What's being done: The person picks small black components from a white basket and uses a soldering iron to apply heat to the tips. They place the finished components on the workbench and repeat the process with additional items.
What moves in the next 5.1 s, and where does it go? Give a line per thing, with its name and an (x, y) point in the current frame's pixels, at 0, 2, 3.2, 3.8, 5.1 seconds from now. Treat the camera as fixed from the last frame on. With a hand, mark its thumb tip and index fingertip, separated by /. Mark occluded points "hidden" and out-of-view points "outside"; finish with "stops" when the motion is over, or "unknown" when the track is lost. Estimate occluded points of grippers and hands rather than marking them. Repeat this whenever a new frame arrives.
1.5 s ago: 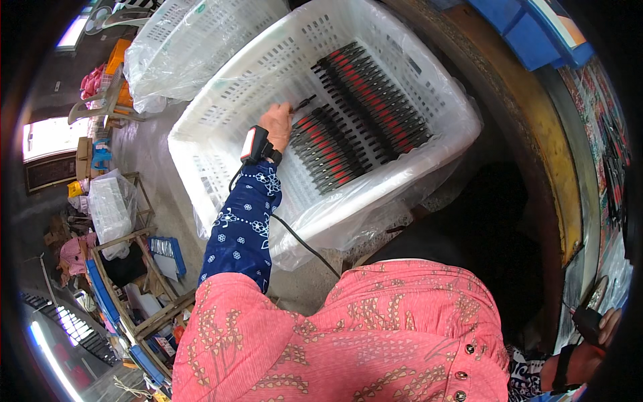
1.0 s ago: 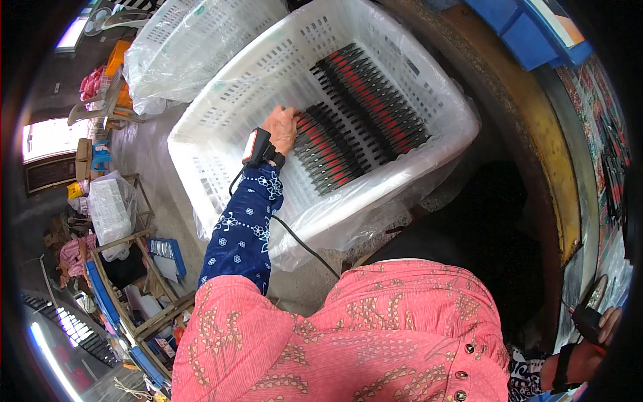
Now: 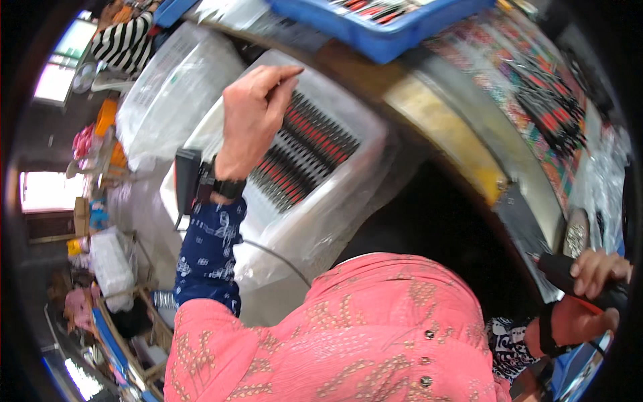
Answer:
black and red drawing compass: hidden (562, 230) (515, 258) stops
left hand: (292, 81)/(298, 71) (535, 230)/(542, 207) (512, 251)/(504, 254) (512, 252)/(505, 256) (514, 254)/(506, 260)

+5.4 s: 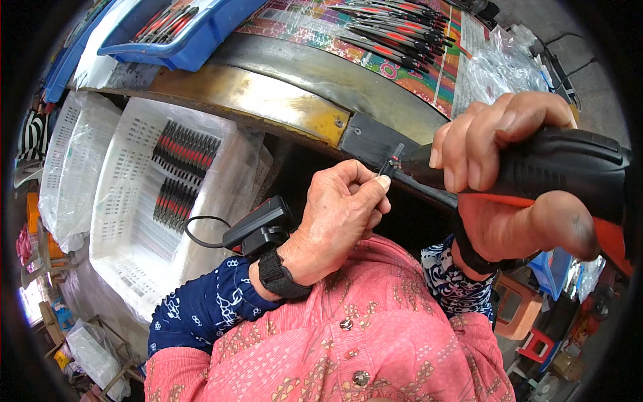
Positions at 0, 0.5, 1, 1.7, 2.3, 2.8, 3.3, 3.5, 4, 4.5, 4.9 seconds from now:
black and orange electric screwdriver: (541, 173) (536, 163) (529, 144) (571, 171) (587, 204) (584, 192) (584, 188) (582, 196) hidden hidden hidden
black and red drawing compass: (382, 180) (382, 179) (385, 180) (387, 181) (262, 41) (257, 45) stops
black and red drawing compass: (385, 52) (385, 52) (385, 52) (385, 52) (385, 52) (385, 52) (394, 60) (404, 61) (389, 167) (384, 180) (385, 181)
left hand: (389, 179)/(382, 189) (388, 178)/(382, 191) (389, 178)/(384, 192) (394, 183)/(386, 188) (265, 45)/(261, 33) (358, 42)/(361, 30) (388, 64)/(390, 53) (396, 68)/(398, 56) (391, 176)/(385, 168) (387, 177)/(384, 185) (390, 178)/(386, 185)
right hand: (580, 303)/(511, 125) (584, 287)/(510, 122) (588, 259)/(487, 108) (593, 222)/(493, 93) (601, 237)/(549, 152) (594, 211)/(546, 147) (591, 205)/(548, 145) (594, 218)/(551, 152) unknown

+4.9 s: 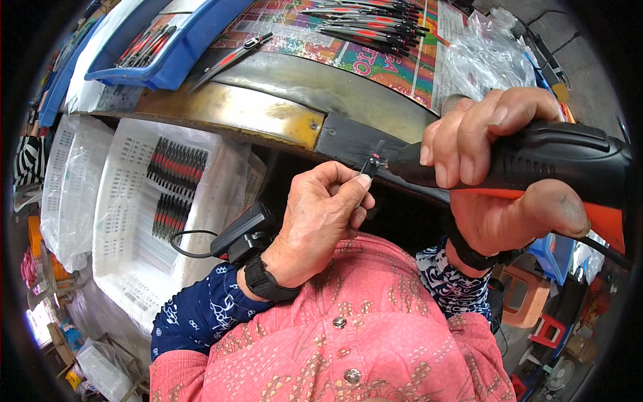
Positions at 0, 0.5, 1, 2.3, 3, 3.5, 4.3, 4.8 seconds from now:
black and red drawing compass: (364, 181) (363, 180) (366, 178) (361, 181) (363, 180) (365, 181) (314, 119) (262, 42)
left hand: (369, 177)/(366, 185) (369, 177)/(368, 186) (371, 180)/(368, 189) (372, 179)/(367, 190) (372, 183)/(368, 193) (374, 180)/(369, 192) (315, 134)/(306, 117) (254, 58)/(253, 44)

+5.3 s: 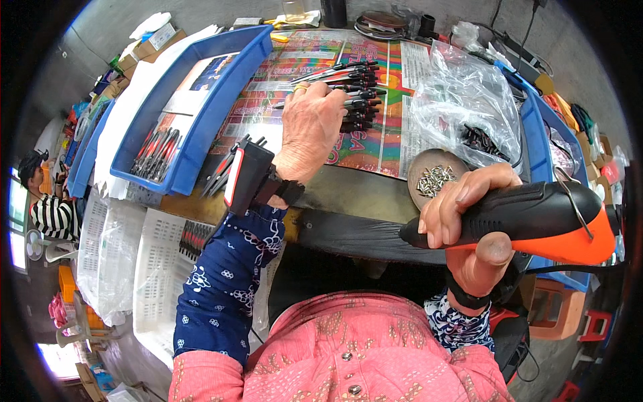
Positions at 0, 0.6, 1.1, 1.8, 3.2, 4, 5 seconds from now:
black and orange electric screwdriver: (514, 218) (508, 225) (471, 273) (413, 273) (379, 262) (368, 264) (354, 248)
black and red drawing compass: hidden (323, 77) (330, 249) (346, 259) stops
left hand: (341, 109)/(341, 97) (349, 98)/(344, 87) (336, 251)/(334, 236) (351, 256)/(352, 259) (354, 256)/(355, 261) stops
right hand: (480, 248)/(470, 181) (513, 258)/(465, 189) (497, 321)/(446, 205) (415, 318)/(388, 206) (378, 327)/(361, 193) (400, 354)/(358, 196) (357, 309)/(347, 192)

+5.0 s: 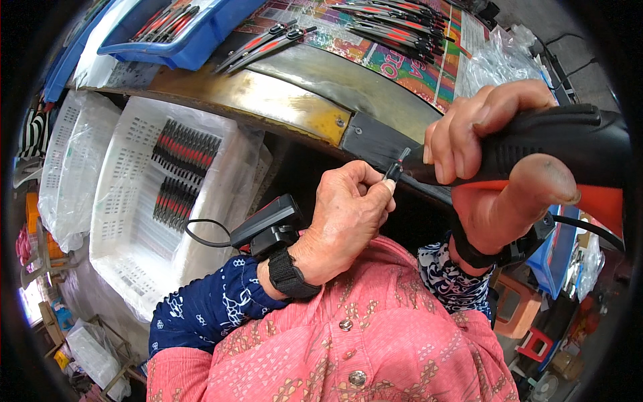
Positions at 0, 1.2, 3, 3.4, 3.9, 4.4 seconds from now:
black and orange electric screwdriver: (527, 149) (582, 216) (578, 212) (566, 229) (553, 200) (546, 196)
black and red drawing compass: (389, 182) (293, 69) (281, 51) stops
black and red drawing compass: hidden hidden (407, 106) (383, 184) stops
left hand: (395, 182)/(393, 192) (303, 71)/(300, 55) (410, 123)/(407, 105) (389, 183)/(385, 185) stops
right hand: (591, 203)/(484, 95) (605, 271)/(554, 155) (598, 258)/(552, 158) (589, 282)/(540, 158) (583, 256)/(514, 132) (586, 252)/(512, 127)

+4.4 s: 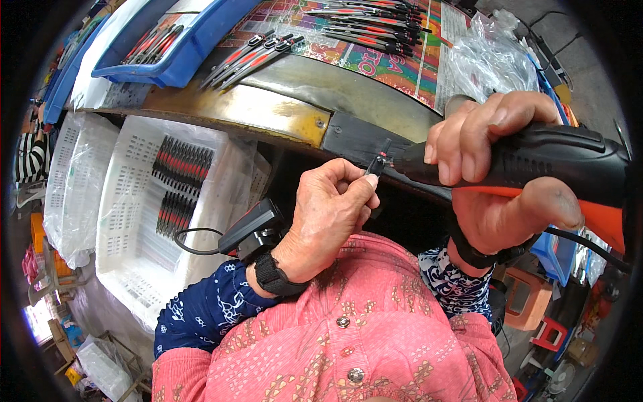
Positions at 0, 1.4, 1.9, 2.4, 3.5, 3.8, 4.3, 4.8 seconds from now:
black and orange electric screwdriver: (524, 166) (515, 149) (507, 146) (503, 128) (534, 132) (561, 166) (585, 187) (583, 174)
black and red drawing compass: (370, 178) (372, 177) (371, 177) (373, 179) (378, 181) (357, 172) (265, 55) hidden
left hand: (376, 178)/(372, 186) (378, 178)/(373, 186) (378, 177)/(374, 187) (378, 181)/(374, 189) (384, 182)/(376, 187) (367, 184)/(355, 163) (266, 56)/(260, 44) (330, 37)/(334, 22)
right hand: (578, 221)/(482, 101) (588, 206)/(461, 83) (589, 211)/(452, 78) (581, 175)/(451, 73) (560, 175)/(454, 77) (620, 224)/(521, 93) (606, 222)/(541, 131) (587, 181)/(535, 127)

